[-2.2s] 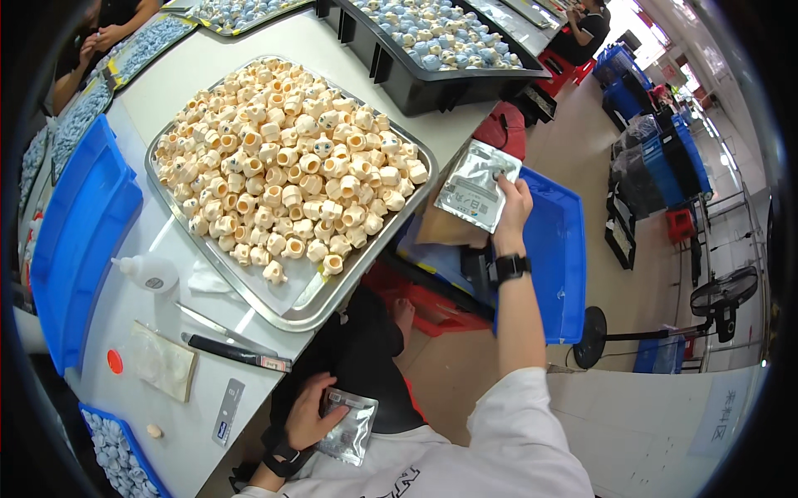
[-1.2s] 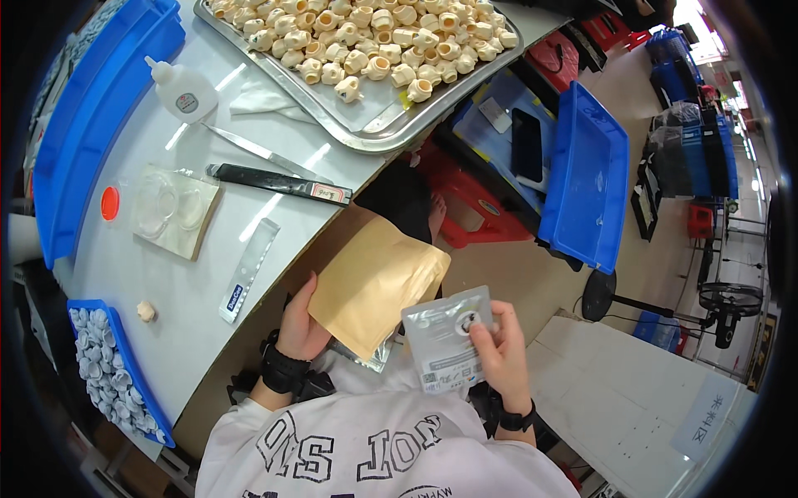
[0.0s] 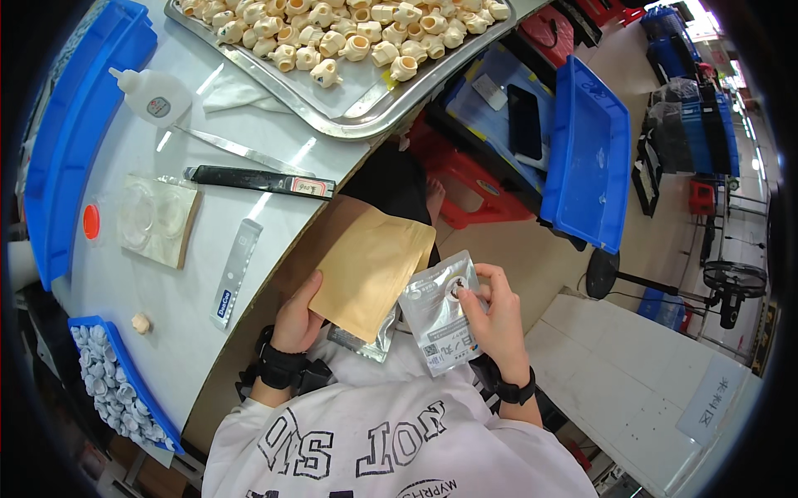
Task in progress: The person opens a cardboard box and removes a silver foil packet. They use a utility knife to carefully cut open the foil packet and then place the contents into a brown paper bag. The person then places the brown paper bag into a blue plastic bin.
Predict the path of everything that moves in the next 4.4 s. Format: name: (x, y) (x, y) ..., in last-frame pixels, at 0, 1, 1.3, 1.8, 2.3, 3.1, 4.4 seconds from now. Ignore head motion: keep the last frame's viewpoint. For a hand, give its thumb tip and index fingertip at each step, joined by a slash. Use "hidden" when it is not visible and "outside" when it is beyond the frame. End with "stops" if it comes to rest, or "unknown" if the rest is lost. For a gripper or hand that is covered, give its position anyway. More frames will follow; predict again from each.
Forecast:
silver foil packet with white label: (443, 314) (443, 304) (435, 312) (425, 325) (427, 334) (333, 276) (380, 294)
brown paper pouch with window: (368, 268) (358, 266) (357, 264) (366, 273) (360, 276) (373, 279) (407, 295)
left hand: (314, 273)/(335, 263) (311, 280)/(333, 266) (306, 280)/(331, 267) (318, 281)/(341, 268) (330, 295)/(335, 265) (358, 324)/(364, 288) (338, 299)/(317, 257)
right hand: (464, 292)/(471, 273) (466, 284)/(475, 264) (456, 289)/(466, 270) (442, 299)/(449, 276) (439, 315)/(447, 266) (440, 303)/(442, 295) (449, 299)/(451, 273)

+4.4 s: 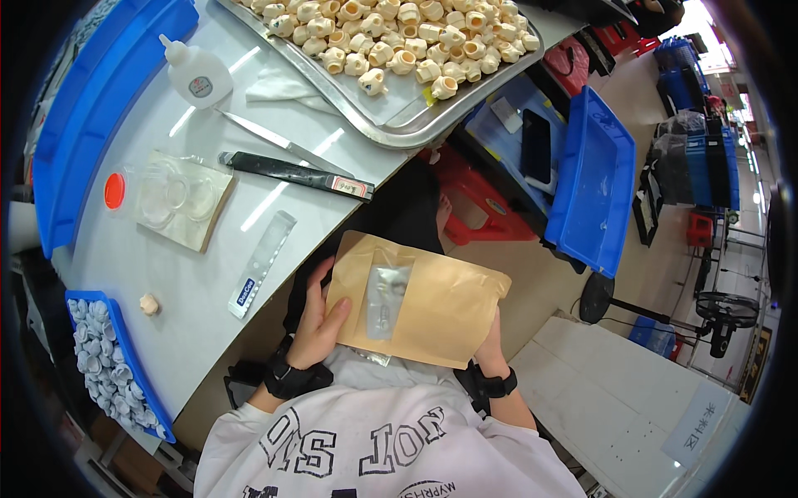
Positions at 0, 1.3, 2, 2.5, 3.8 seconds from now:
silver foil packet with white label: (387, 299) (376, 303) (367, 312) (358, 305) (366, 298)
brown paper pouch with window: (414, 301) (402, 308) (395, 314) (386, 307) (390, 304)
left hand: (347, 300)/(329, 258) (337, 294)/(329, 294) (326, 288)/(326, 292) (320, 282)/(317, 277) (329, 290)/(331, 274)
right hand: (454, 309)/(457, 284) (453, 316)/(460, 303) (432, 339)/(428, 325) (416, 330)/(419, 310) (433, 312)/(434, 298)

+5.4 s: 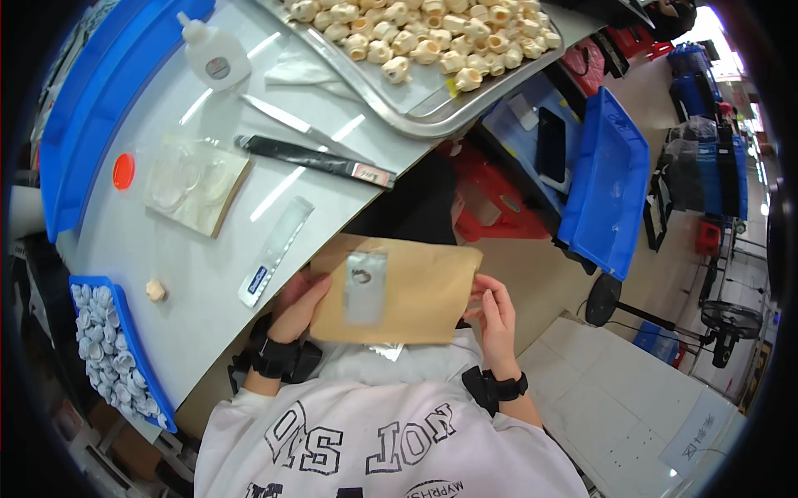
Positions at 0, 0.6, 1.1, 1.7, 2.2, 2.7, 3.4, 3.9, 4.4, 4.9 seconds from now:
brown paper pouch with window: (393, 291) (478, 219) (537, 123) stops
silver foil packet with barcode: (387, 351) (387, 351) (394, 328) (366, 328) (390, 357) (357, 380) (309, 475) (332, 481) (367, 437) (506, 226)
left hand: (330, 275)/(335, 261) (330, 272)/(337, 225) (400, 304)/(384, 257) (333, 287)/(328, 277) (382, 369)/(346, 328) (345, 385)/(340, 375) (360, 471)/(362, 486) (379, 477)/(383, 486) (361, 415)/(357, 415) (334, 372)/(321, 346)
right hand: (480, 294)/(475, 275) (523, 264)/(515, 246) (442, 275)/(453, 253) (410, 340)/(397, 311) (420, 311)/(399, 299) (394, 344)/(382, 334) (393, 480)/(389, 481) (414, 487)/(405, 488) (380, 417)/(402, 410) (542, 238)/(530, 240)

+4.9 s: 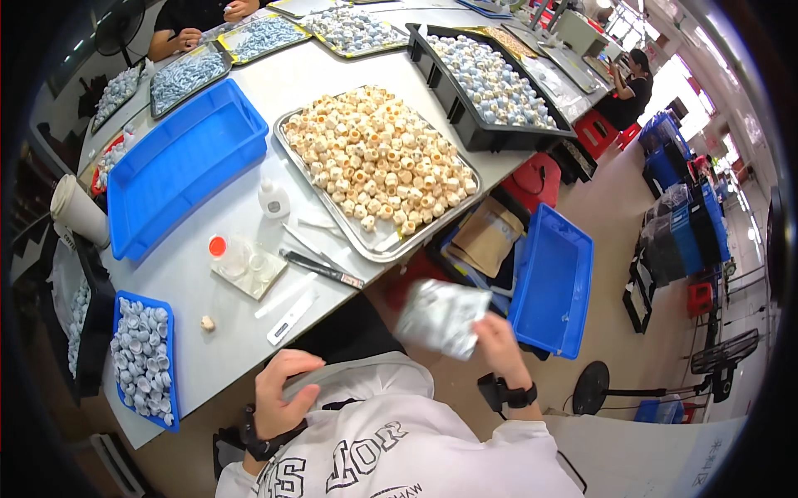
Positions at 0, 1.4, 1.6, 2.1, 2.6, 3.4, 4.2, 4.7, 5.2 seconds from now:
silver foil packet with barcode: (443, 317) (493, 235) stops
small metal ruler with blue label: (292, 316) (292, 316) (292, 316) (296, 320) (282, 310) (442, 275) (458, 267) (457, 269) (464, 264)
left hand: (320, 385)/(315, 366) (221, 383)/(203, 358) (230, 349)/(206, 317) (224, 335)/(215, 319) (223, 336)/(212, 319) (209, 330)/(206, 324) stops
right hand: (471, 325)/(464, 328) (538, 248)/(540, 237) (433, 253)/(426, 245) (335, 317)/(333, 286) (324, 320)/(333, 315) (454, 306)/(454, 312) (465, 276)/(464, 269) (466, 278)/(469, 271) (472, 275)/(466, 275)

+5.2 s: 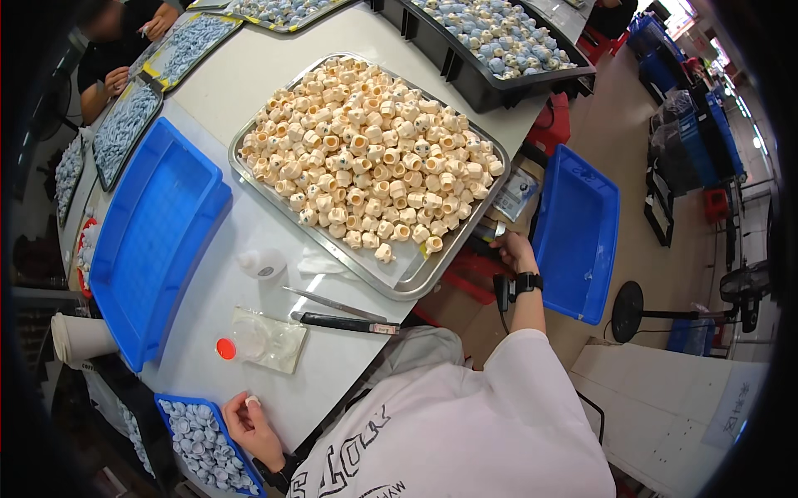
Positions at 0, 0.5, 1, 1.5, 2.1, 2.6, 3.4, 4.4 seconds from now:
right hand: (500, 237)/(493, 238) (489, 223)/(492, 234) (498, 218)/(495, 217) (504, 217)/(506, 212) (512, 213)/(506, 205) (507, 210)/(505, 203) stops

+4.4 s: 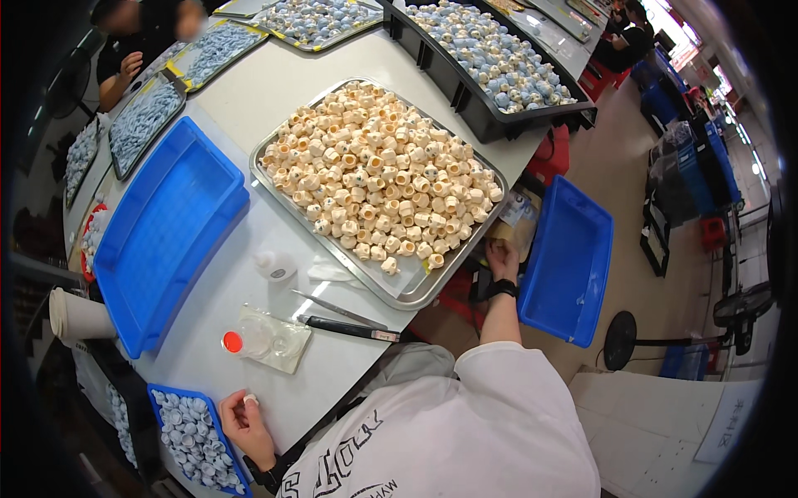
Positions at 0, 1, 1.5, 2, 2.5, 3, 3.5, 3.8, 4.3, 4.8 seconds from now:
brown paper pouch with window: (511, 227) (509, 227) hidden hidden hidden hidden (397, 372) (397, 372) hidden hidden
small cream plastic toy head: (251, 400) (252, 399) (262, 389) (261, 393) (260, 391) (258, 391) (268, 396) (279, 404) (305, 408) hidden
small blue tray of pale blue parts: (196, 438) (196, 438) (196, 438) (196, 438) (196, 438) (196, 438) (196, 438) (195, 441) (193, 409) (190, 410)
left hand: (249, 401)/(245, 395) (250, 397)/(244, 391) (263, 395)/(256, 390) (270, 393)/(258, 388) (268, 389)/(258, 385) (268, 388)/(253, 383) (259, 460)/(236, 437) (239, 473)/(198, 485) (248, 439)/(186, 444) (181, 464)/(145, 458)
right hand: (503, 241)/(502, 235) (503, 241)/(498, 233) (513, 240)/(511, 233) (500, 235)/(503, 223) (526, 206)/(516, 197) (504, 235)/(506, 229) (294, 408)/(260, 387) (291, 406)/(271, 401) (314, 418)/(300, 401) (315, 409)/(294, 415)

